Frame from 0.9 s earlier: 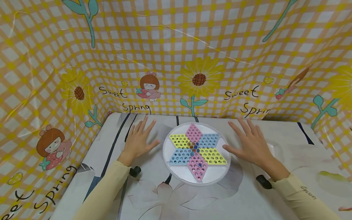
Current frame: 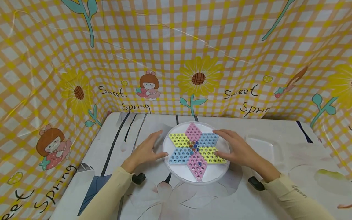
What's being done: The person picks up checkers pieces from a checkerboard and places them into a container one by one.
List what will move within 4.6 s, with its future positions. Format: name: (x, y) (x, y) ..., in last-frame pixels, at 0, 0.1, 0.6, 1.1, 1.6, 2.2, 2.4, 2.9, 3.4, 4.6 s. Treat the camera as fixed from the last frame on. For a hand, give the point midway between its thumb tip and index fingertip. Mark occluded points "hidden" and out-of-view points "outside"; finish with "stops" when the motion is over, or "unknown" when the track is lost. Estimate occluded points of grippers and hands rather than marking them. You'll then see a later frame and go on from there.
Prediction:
blue glass marble: (200, 164) (200, 164) (200, 164) (199, 163) (199, 163) (199, 163) (200, 162) (204, 150) (210, 142) (234, 136)
left hand: (175, 141) (175, 143) (176, 151) stops
right hand: (223, 142) (221, 144) (209, 155) (208, 163) (208, 163) (208, 163) (209, 161) (214, 149) (219, 141) (242, 136)

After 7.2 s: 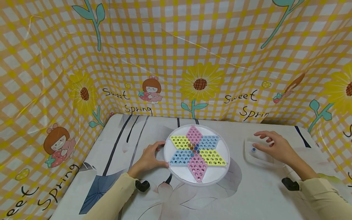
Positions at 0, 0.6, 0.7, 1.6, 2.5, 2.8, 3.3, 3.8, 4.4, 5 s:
right hand: (261, 139) (259, 136) (258, 135) (238, 132) (219, 132) (215, 134) (211, 137) (207, 143) stops

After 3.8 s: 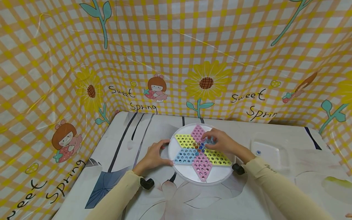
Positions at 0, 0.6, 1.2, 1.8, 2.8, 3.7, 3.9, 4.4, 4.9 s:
blue glass marble: (202, 145) (202, 144) (202, 144) (202, 144) (204, 136) (230, 136) (241, 136) (263, 139) (265, 141)
right hand: (212, 142) (211, 145) (211, 145) (213, 144) (213, 136) (239, 137) (249, 137) (271, 140) (273, 142)

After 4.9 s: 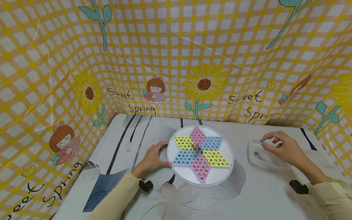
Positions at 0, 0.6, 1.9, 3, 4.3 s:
blue glass marble: (262, 141) (260, 142) (253, 152) stops
right hand: (270, 142) (268, 143) (265, 139) (245, 133) (219, 138)

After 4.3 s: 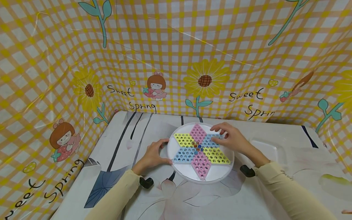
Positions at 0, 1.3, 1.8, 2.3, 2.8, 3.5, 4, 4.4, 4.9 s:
dark blue glass marble: (201, 147) (202, 147) (202, 147) (202, 147) (202, 148) (202, 141) (205, 139) (212, 138) (225, 137)
right hand: (220, 135) (211, 149) (211, 150) (211, 150) (211, 150) (212, 143) (214, 140) (221, 138) (234, 138)

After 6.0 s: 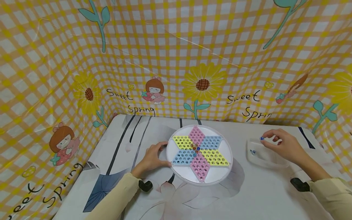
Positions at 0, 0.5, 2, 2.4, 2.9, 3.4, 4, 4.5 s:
right hand: (270, 140) (269, 140) (267, 139) (264, 137) (252, 134) (236, 132) (224, 133) (219, 136)

